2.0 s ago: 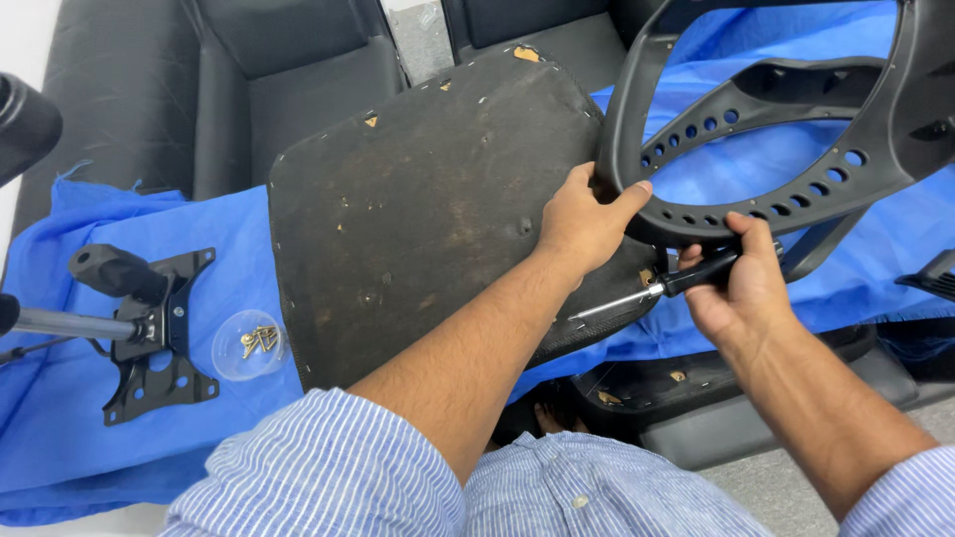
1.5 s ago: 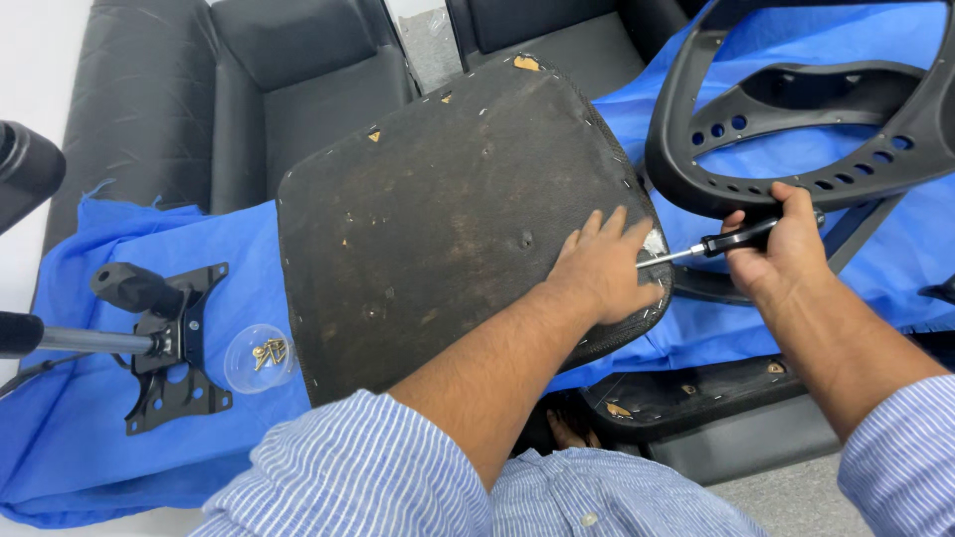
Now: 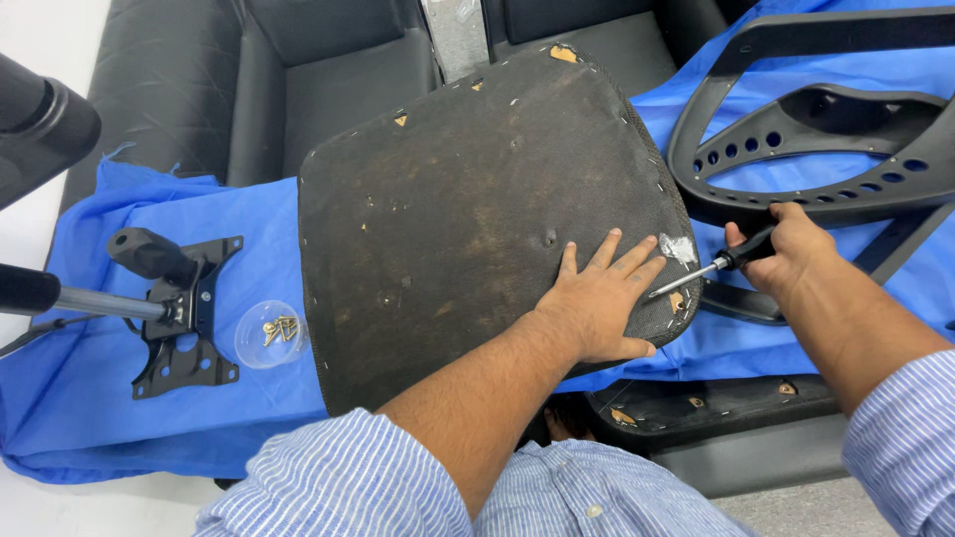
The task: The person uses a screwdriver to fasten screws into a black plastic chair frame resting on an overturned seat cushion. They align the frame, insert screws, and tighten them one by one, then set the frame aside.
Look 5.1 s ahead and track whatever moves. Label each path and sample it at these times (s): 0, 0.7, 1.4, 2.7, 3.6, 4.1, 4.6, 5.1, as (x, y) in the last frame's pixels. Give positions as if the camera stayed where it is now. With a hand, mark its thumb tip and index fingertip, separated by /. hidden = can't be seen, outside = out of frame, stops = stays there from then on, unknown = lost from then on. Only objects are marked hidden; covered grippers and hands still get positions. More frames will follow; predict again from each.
black-handled screwdriver: (722, 263) (714, 256) (676, 222) (439, 299) (408, 318) (427, 308) (444, 302) (461, 291)
black plastic armrest frame: (828, 134) (821, 127) (766, 149) stops
left hand: (648, 358)/(660, 258) (654, 300)/(653, 274) (608, 252)/(605, 254) (379, 332)/(364, 315) (359, 348)/(339, 322) (368, 328)/(356, 303) (377, 321)/(379, 316) (394, 315)/(396, 308)
right hand: (779, 203)/(760, 210) (789, 200)/(773, 214) (738, 170)/(732, 178) (490, 315)/(474, 283) (457, 334)/(441, 302) (473, 324)/(460, 291) (496, 314)/(481, 275) (515, 294)/(508, 254)

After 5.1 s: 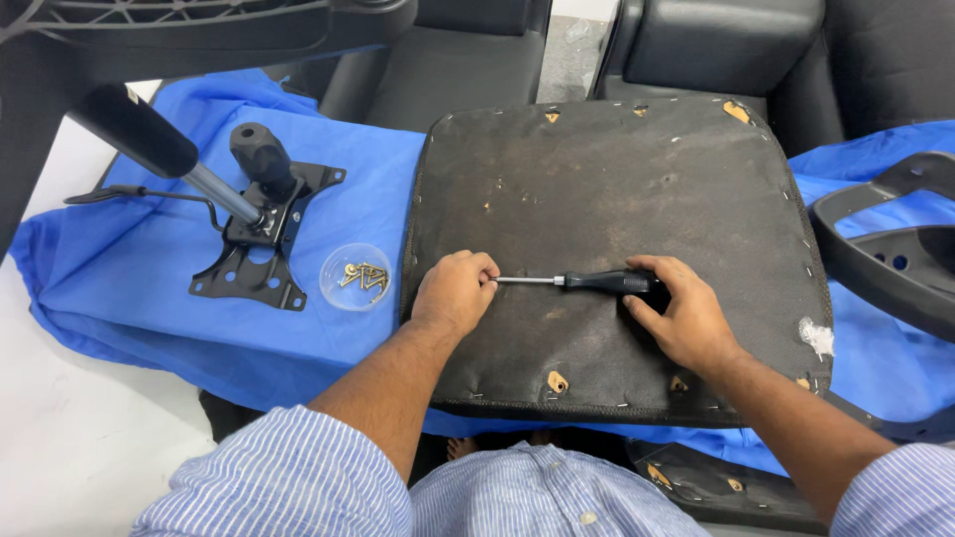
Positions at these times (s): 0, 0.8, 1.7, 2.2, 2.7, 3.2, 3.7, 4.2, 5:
black-handled screwdriver: (570, 282) (577, 242) (548, 256) (546, 260) (534, 269) (526, 270) (489, 277) (452, 226) (509, 242)
left hand: (491, 285)/(494, 278) (473, 292)/(461, 262) (477, 281)/(471, 277) (480, 282)/(459, 297) (468, 277)/(462, 269) (426, 292)/(417, 307) (414, 293)/(398, 288) (353, 273)/(356, 258) (223, 150)/(176, 142)
right hand: (628, 300)/(631, 260) (650, 228)/(641, 229) (601, 255)/(605, 241) (599, 238)/(602, 256) (583, 272)/(591, 256) (573, 274)/(581, 260) (530, 290)/(533, 271) (486, 203)/(489, 189) (549, 162)/(546, 178)

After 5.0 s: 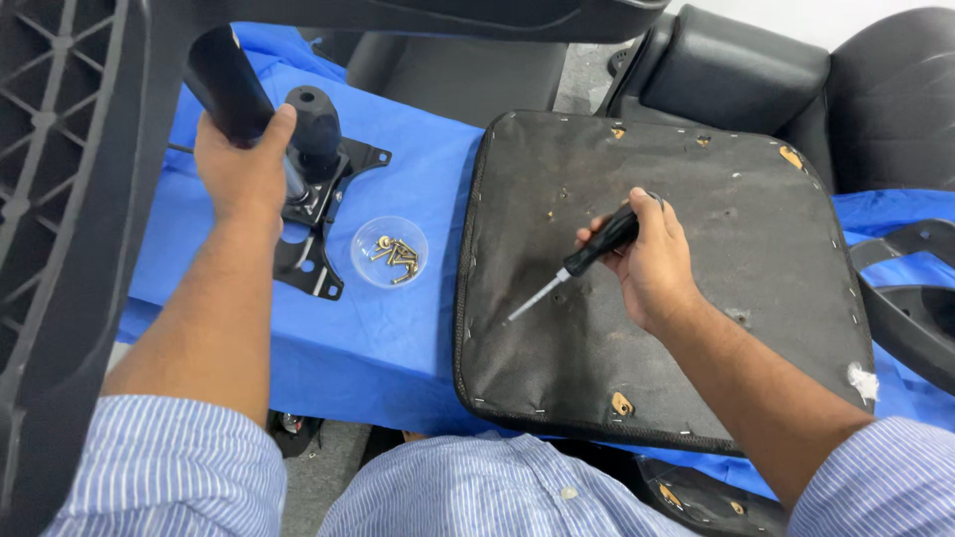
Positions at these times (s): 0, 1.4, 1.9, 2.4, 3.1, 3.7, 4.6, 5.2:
black-handled screwdriver: (579, 263) (910, 392) (895, 386) (827, 393) (788, 308) (635, 310) (510, 291) (512, 292)
black plastic armrest frame: hidden (933, 385) (881, 373) (922, 383) (898, 381) (898, 381) hidden hidden
black seat cushion: (657, 276) (696, 258) (680, 252) (654, 252) (674, 284) stops
chair base with gas lift and mounting plate: (254, 134) (354, 133) (354, 133) (354, 133) (354, 133) (354, 133) (303, 87) (261, 29)
left hand: (293, 119)/(240, 101) (873, 402)/(848, 385) (875, 387)/(836, 365) (813, 393)/(782, 371) (802, 338)/(760, 332) (369, 248)/(347, 250) (332, 63)/(287, 62) outside
right hand: (639, 191)/(627, 205) (856, 368)/(822, 367) (747, 393)/(745, 401) (830, 409)/(827, 427) (828, 277)/(806, 278) (608, 293)/(615, 267) (468, 278)/(481, 265) (468, 270)/(478, 256)

